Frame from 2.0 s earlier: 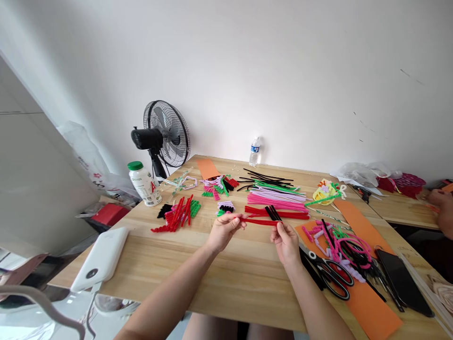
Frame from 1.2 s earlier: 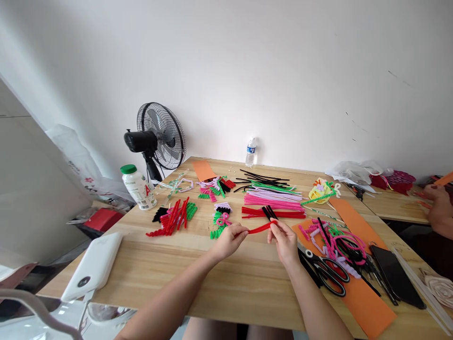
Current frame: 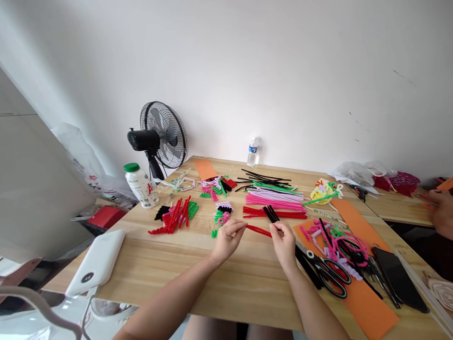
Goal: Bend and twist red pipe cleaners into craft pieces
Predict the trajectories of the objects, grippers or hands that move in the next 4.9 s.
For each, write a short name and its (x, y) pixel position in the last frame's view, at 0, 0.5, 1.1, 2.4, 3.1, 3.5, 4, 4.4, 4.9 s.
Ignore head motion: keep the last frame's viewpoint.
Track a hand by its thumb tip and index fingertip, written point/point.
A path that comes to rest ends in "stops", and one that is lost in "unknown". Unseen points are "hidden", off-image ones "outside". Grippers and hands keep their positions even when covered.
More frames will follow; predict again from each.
red pipe cleaner: (259, 230) (260, 231) (267, 241) (275, 253) (274, 237) (274, 230) (270, 226) (270, 224) (272, 229)
left hand: (245, 228)/(249, 225) (244, 226)/(249, 223) (248, 231)/(253, 231) (250, 246)/(245, 247) (250, 246)/(249, 251) (251, 244)/(252, 243) (253, 245)/(249, 251) (253, 245)/(254, 247) (252, 242)/(250, 245)
right hand: (272, 225)/(272, 226) (262, 233)/(263, 233) (264, 235)/(263, 230) (253, 247)/(249, 249) (252, 244)/(253, 245) (253, 239)/(254, 245) stops

